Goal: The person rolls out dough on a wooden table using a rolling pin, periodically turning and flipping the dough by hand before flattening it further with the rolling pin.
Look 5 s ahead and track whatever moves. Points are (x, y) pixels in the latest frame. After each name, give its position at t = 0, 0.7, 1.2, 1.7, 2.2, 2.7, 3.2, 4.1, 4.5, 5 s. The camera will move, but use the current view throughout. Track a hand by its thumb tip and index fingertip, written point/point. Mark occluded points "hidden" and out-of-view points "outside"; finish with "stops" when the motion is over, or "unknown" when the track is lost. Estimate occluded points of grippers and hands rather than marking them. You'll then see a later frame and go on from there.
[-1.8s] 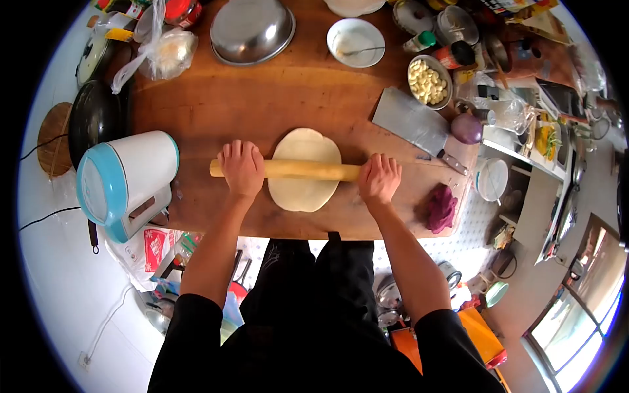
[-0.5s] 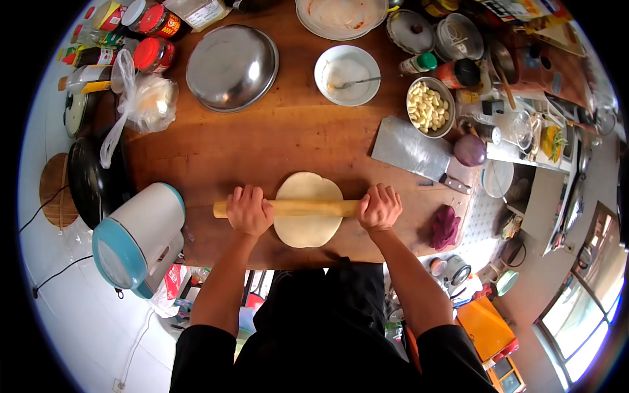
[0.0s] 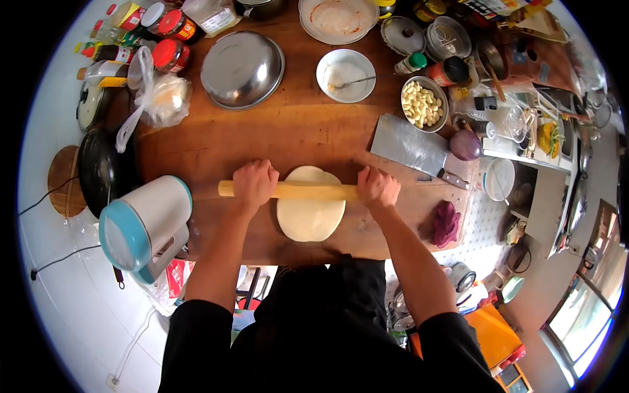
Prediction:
wooden rolling pin: (307, 191) (304, 190) (305, 204) (304, 226) (303, 225) (306, 222) (309, 219) (307, 239) (305, 235) (301, 238)
left hand: (268, 167)/(263, 170) (267, 177)/(265, 174) (271, 190)/(266, 190) (267, 214)/(265, 216) (267, 210)/(264, 212) (267, 204)/(265, 207) (263, 195)/(259, 195) (262, 220)/(262, 221) (261, 219)/(260, 221) (266, 230)/(264, 231)
right hand: (365, 171)/(368, 182) (357, 168)/(362, 168) (356, 189)/(360, 189) (355, 207)/(359, 209) (355, 209)/(358, 214) (354, 210)/(357, 219) (361, 199)/(364, 202) (355, 217)/(357, 224) (357, 211)/(357, 218) (352, 221)/(354, 224)

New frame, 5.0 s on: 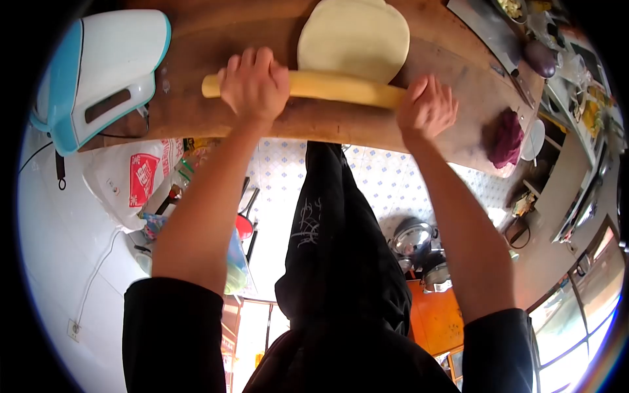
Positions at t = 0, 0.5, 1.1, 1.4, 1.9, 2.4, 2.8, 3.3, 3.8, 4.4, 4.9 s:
wooden rolling pin: (332, 86) (329, 93) (324, 105) (327, 105) (333, 89) (335, 51) (342, 50) (346, 30) (352, 29) (353, 29) (349, 43)
left hand: (274, 68)/(270, 69) (271, 73)/(269, 73) (277, 116)/(274, 103) (282, 115)/(281, 92) (278, 100)/(281, 69) (280, 48)/(280, 28) (271, 57)/(272, 61) (275, 39)/(274, 45) (279, 36)/(276, 39) (279, 38)/(276, 39) (277, 30)/(270, 40)
right hand: (417, 76)/(417, 85) (412, 88)/(413, 91) (395, 128)/(398, 113) (397, 130)/(395, 110) (407, 116)/(410, 93) (415, 73)/(416, 54) (416, 78)/(414, 81) (416, 64)/(416, 66) (411, 54)/(417, 59) (409, 52)/(413, 57) (412, 54)/(414, 69)

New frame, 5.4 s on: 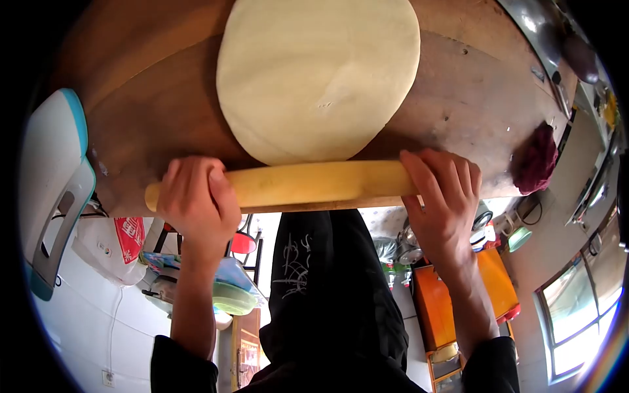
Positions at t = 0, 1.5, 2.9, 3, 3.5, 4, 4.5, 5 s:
wooden rolling pin: (314, 183) (437, 236) (437, 236) (437, 236) (415, 240) (369, 217) (365, 301) (361, 331)
flat round of dough: (317, 69) (321, 69) (231, 85) (242, 81) (239, 94) (245, 85) (248, 79) (244, 73)
left hand: (214, 163)/(218, 171) (232, 75)/(211, 45) (147, 113)/(170, 83) (142, 120)/(172, 89) (125, 89)/(175, 61) (139, 76)/(186, 61) (288, 10)/outside (167, 80)/(160, 71)
right hand: (414, 184)/(407, 151) (408, 99)/(428, 64) (128, 255)/(65, 174) (208, 213)/(156, 147) (334, 213)/(311, 190) (370, 229)/(389, 221) (426, 372)/(446, 357) outside/(452, 373)

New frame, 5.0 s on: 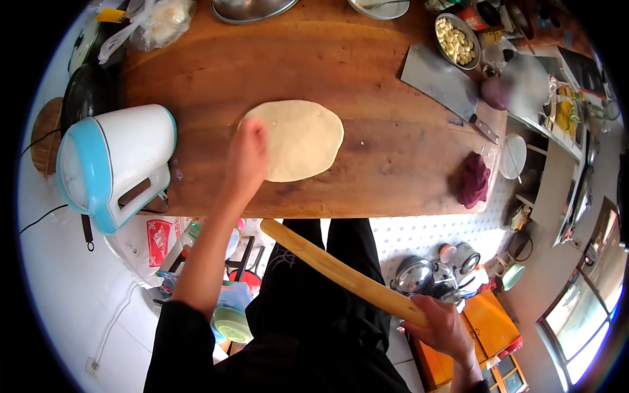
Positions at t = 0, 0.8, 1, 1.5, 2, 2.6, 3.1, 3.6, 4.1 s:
wooden rolling pin: (349, 278) (294, 163) (291, 166) (315, 185) (332, 218) (326, 131) (331, 125) (328, 144) (329, 155)
flat round of dough: (293, 140) (293, 140) (293, 140) (291, 141) (331, 133) stops
left hand: (264, 135)/(262, 130) (238, 159)/(233, 143) (258, 137)/(242, 116) (267, 133)/(268, 134) (286, 121)/(280, 114) (266, 109)/(255, 81) (260, 112)/(245, 84) (260, 141)/(250, 118) (265, 154)/(253, 133)
right hand: (403, 324)/(412, 298) (363, 169)/(359, 145) (354, 163)/(347, 147) (390, 182)/(381, 165) (411, 206)/(403, 192) (394, 110)/(416, 85) (403, 99)/(428, 80) (398, 123)/(417, 104) (387, 145)/(405, 118)

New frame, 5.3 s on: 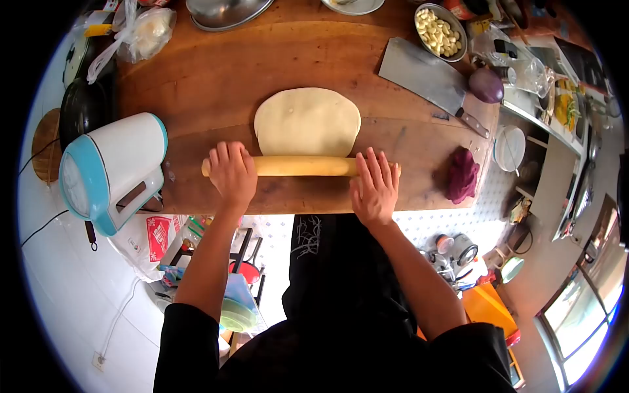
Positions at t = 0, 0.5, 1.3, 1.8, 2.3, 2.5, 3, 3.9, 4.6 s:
wooden rolling pin: (303, 166) (299, 156) (293, 139) (293, 107) (291, 110) (288, 96) (297, 103) (326, 115) (330, 116)
left hand: (243, 147)/(242, 147) (241, 142)/(236, 147) (242, 128)/(227, 108) (220, 75)/(200, 67) (232, 90)/(223, 91) (228, 66)/(219, 72) (223, 81)/(217, 84) (283, 57)/(277, 40) (283, 60)/(278, 58)
right hand: (354, 179)/(360, 153) (357, 146)/(368, 117) (357, 117)/(364, 92) (361, 57)/(367, 58) (361, 86)/(385, 65) (358, 53)/(387, 39) (355, 75)/(374, 71) (398, 114)/(430, 109) (397, 115)/(408, 119)

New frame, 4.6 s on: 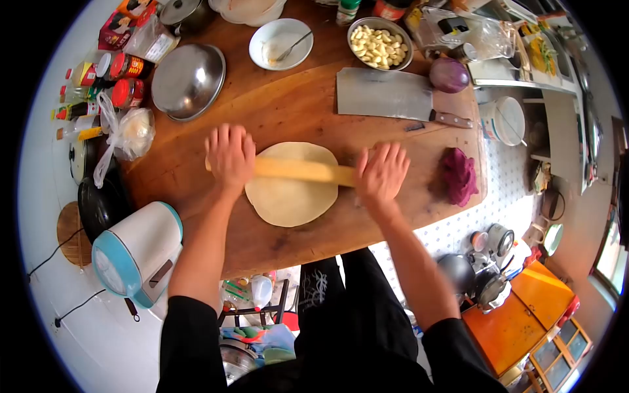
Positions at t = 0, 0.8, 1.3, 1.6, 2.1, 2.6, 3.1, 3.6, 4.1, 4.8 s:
wooden rolling pin: (303, 171) (298, 150) (297, 157) (290, 205) (273, 180) (279, 186) (288, 207) (295, 221) (311, 242) (311, 246)
left hand: (247, 134)/(243, 133) (224, 124)/(226, 137) (226, 123)/(223, 127) (239, 220)/(228, 207) (231, 175)/(221, 167) (236, 186)/(229, 188) (255, 219)/(231, 204) (266, 248)/(245, 226) (273, 257)/(262, 246) (265, 182)/(254, 181)
right hand: (364, 147)/(376, 146) (367, 96)/(377, 99) (358, 117)/(368, 115) (362, 197)/(354, 177) (314, 121)/(318, 101) (325, 133)/(334, 129) (338, 176)/(341, 147) (350, 207)/(344, 184) (365, 233)/(359, 219) (310, 162)/(319, 145)

